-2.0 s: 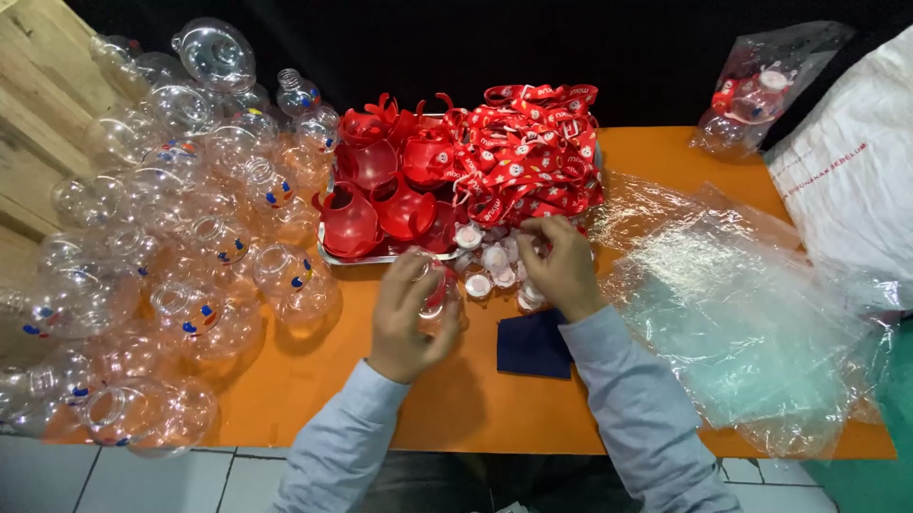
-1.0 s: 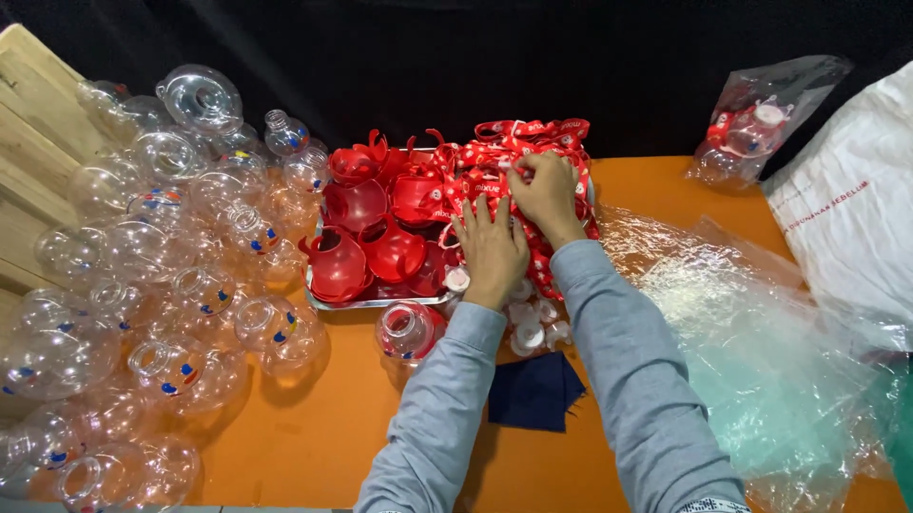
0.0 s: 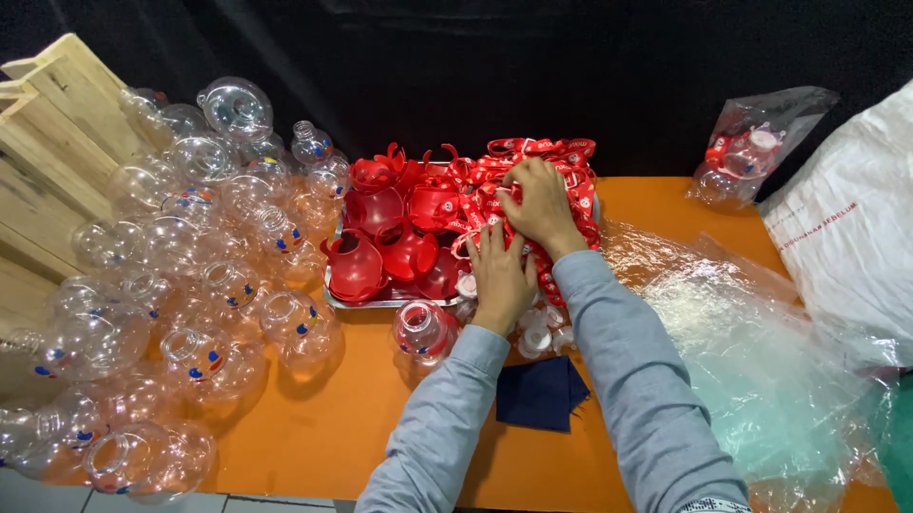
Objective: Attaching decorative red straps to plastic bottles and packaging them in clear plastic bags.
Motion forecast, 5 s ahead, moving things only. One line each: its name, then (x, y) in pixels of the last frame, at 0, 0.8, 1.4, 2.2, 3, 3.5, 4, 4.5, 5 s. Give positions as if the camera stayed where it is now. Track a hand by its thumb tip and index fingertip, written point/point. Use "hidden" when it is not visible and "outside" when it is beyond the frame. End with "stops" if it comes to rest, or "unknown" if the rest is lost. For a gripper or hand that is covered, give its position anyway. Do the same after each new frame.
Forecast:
red printed strap with pink ring: (508, 185) (508, 142) (571, 76) (585, 89) (548, 255) (529, 335) (529, 360) (541, 363) (542, 360)
red plastic cape piece: (435, 207) (435, 207) (435, 207) (435, 210) (450, 229) stops
left hand: (531, 261)/(523, 234) (528, 266)/(517, 230) (542, 271)/(528, 217) (483, 237)/(468, 200) (555, 240)/(532, 205) (548, 283)/(563, 271) (519, 324)/(543, 304) (533, 369)/(544, 340) (522, 368)/(526, 390)
right hand: (499, 197)/(506, 186) (542, 147)/(523, 123) (623, 67)/outside (618, 65)/outside unknown

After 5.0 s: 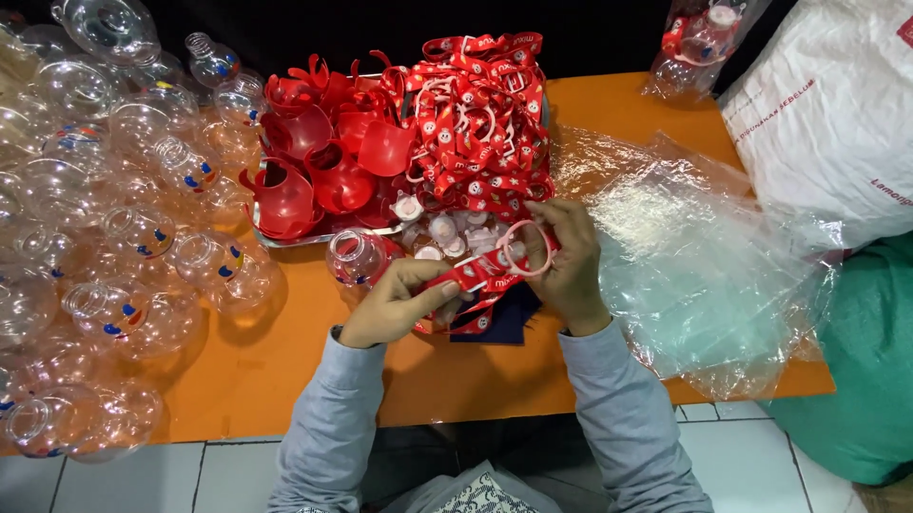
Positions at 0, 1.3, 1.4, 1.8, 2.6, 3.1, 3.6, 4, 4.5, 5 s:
red printed strap with pink ring: (482, 276) (409, 293) (410, 302) (416, 284) (443, 321) (423, 317) (430, 316) (425, 315) (435, 319) (423, 300)
left hand: (460, 286)/(466, 308) (261, 337)/(260, 321) (287, 331)/(279, 313) (285, 307)/(280, 292) (322, 292)/(331, 268) (414, 272)/(437, 254) (412, 265)/(433, 245) (388, 255)/(410, 240) (378, 241)/(397, 223) (407, 237)/(431, 215)
right hand: (529, 226)/(529, 205) (541, 285)/(518, 245) (533, 282)/(514, 244) (552, 274)/(543, 225) (559, 321)/(528, 285) (446, 366)/(438, 330) (438, 328)/(448, 312) (461, 317)/(463, 314) (487, 284)/(495, 294) (425, 344)/(416, 267)

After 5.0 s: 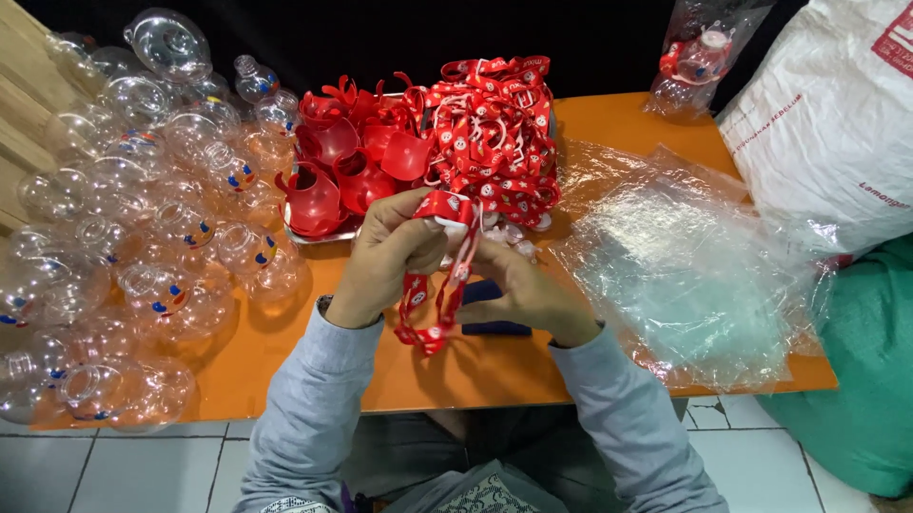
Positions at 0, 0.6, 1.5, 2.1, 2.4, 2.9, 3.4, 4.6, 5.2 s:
clear snowman bottle with red cape: (381, 252) (381, 252) (381, 252) (381, 252) (381, 252) (385, 273) (399, 274) (405, 280) (404, 281)
red printed strap with pink ring: (445, 278) (460, 239) (473, 329) (413, 320) (414, 315) (423, 323) (430, 324) stops
left hand: (433, 221)/(454, 202) (305, 254)/(310, 240) (437, 353)/(442, 309) (370, 262)/(368, 273) (361, 246)/(368, 251) (369, 257)/(377, 260) (370, 256)/(373, 264) (373, 275)/(374, 281) (372, 274)/(382, 281)
right hand: (446, 318)/(439, 252) (605, 246)/(606, 213) (488, 270)/(482, 275) (401, 281)/(400, 279) (398, 259)/(400, 257) (400, 250)/(411, 256) (423, 245)/(433, 257) (437, 262)/(445, 270) (437, 254)/(439, 268)

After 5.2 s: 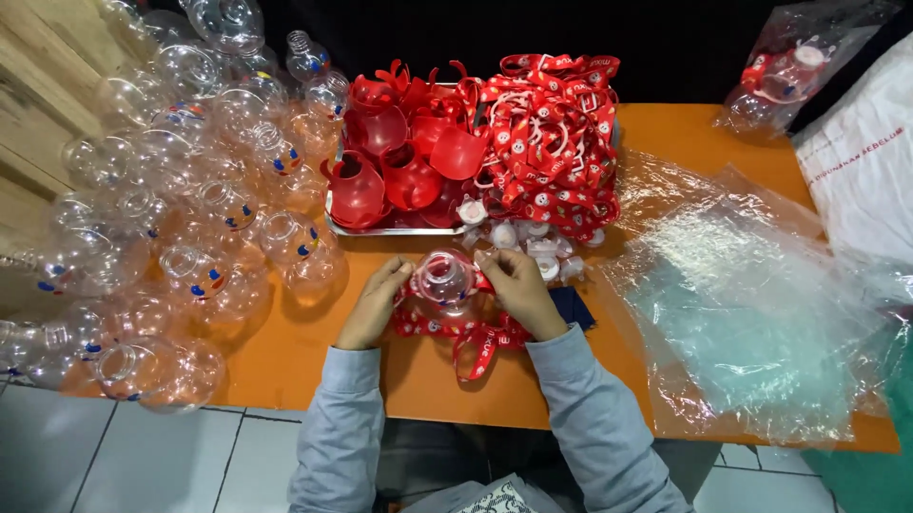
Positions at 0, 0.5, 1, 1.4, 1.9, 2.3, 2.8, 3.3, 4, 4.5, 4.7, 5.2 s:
clear snowman bottle with red cape: (445, 282) (447, 284) (447, 277) (440, 279) (441, 281) (447, 280) (449, 285) (447, 288) (450, 284) (470, 288) (521, 275) (657, 262)
red printed strap with pink ring: (466, 331) (454, 337) (451, 341) (473, 341) (471, 338) (474, 339) (471, 339) (473, 337) (473, 335) (450, 329) (437, 304) (533, 318)
left hand: (410, 269)/(419, 278) (419, 278)/(425, 287) (411, 282)/(411, 294) (469, 313)/(435, 237) (470, 311)/(447, 248) (464, 319)/(427, 242) (409, 295)/(421, 268) (415, 286)/(411, 293) (418, 309)/(415, 266) (403, 309)/(413, 271) (394, 301)/(413, 273) (464, 374)/(473, 350)
right hand: (479, 256)/(478, 270) (430, 330)/(443, 258) (425, 316)/(451, 256) (479, 273)/(475, 275) (481, 278)/(482, 282) (492, 273)/(486, 275) (499, 295)/(488, 277) (485, 293)/(490, 296) (469, 316)/(493, 271) (451, 327)/(466, 254) (504, 309)/(523, 222) (644, 287)/(673, 212)

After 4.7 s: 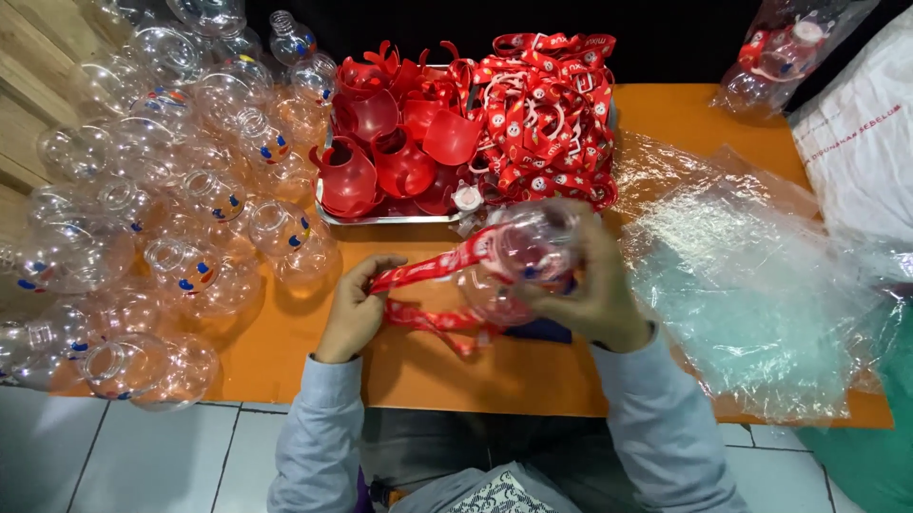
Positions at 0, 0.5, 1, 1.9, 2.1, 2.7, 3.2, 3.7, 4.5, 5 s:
clear snowman bottle with red cape: (522, 261) (666, 245) (462, 308) (492, 283) stops
red printed strap with pink ring: (435, 292) (534, 304) (500, 412) (515, 373) (515, 372) (508, 378) (500, 383) stops
white crown-shaped bottle cap: hidden hidden hidden (549, 236) (548, 225) (517, 260) (497, 271) stops
left hand: (390, 289)/(408, 260) (463, 362)/(472, 337) (482, 349)/(440, 259) (516, 315)/(493, 245) stops
right hand: (505, 296)/(523, 205) (653, 271)/(683, 192) (458, 343)/(461, 269) (540, 240)/(545, 234) (554, 228)/(557, 226) (519, 278)/(534, 272) (499, 287)/(478, 250) (468, 307)/(503, 242) (483, 305)/(481, 238) (481, 290)/(476, 220)

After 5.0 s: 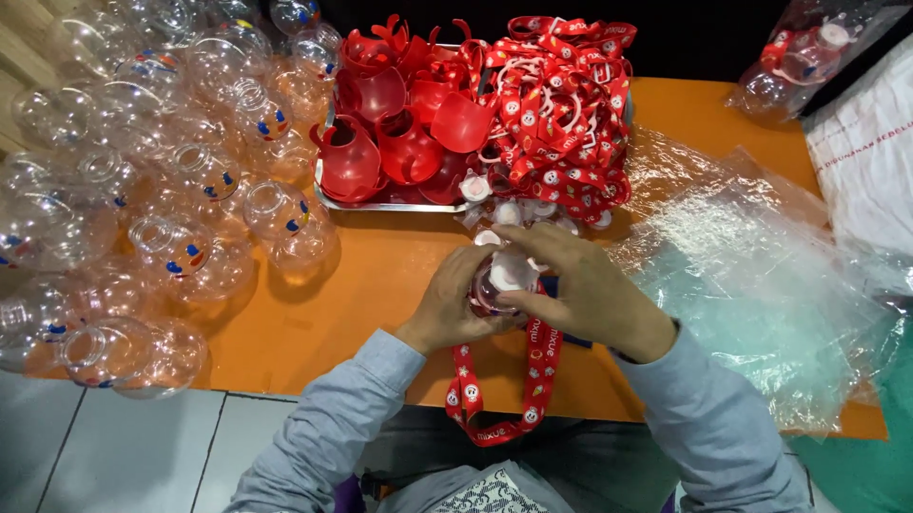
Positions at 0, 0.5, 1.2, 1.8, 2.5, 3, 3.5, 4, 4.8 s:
clear snowman bottle with red cape: (501, 285) (503, 284) (504, 284) (503, 283) (506, 285) (503, 290) (514, 293) (496, 267) (497, 256)
red printed strap with pink ring: (506, 390) (507, 389) (508, 391) (506, 390) (508, 394) (505, 396) (492, 398) (489, 391) (506, 371)
left hand: (525, 315)/(504, 247) (521, 313)/(501, 246) (521, 312)/(502, 248) (523, 307)/(502, 247) (521, 311)/(503, 248) (501, 337)/(480, 250) (448, 278)/(473, 247) (477, 217)/(493, 247) (481, 302)/(462, 234)
right hand: (496, 296)/(494, 221) (496, 297)/(500, 203) (488, 308)/(512, 206) (492, 299)/(508, 202) (488, 302)/(518, 200) (494, 334)/(529, 248) (537, 298)/(522, 274) (545, 240)/(530, 281) (573, 276)/(578, 253)

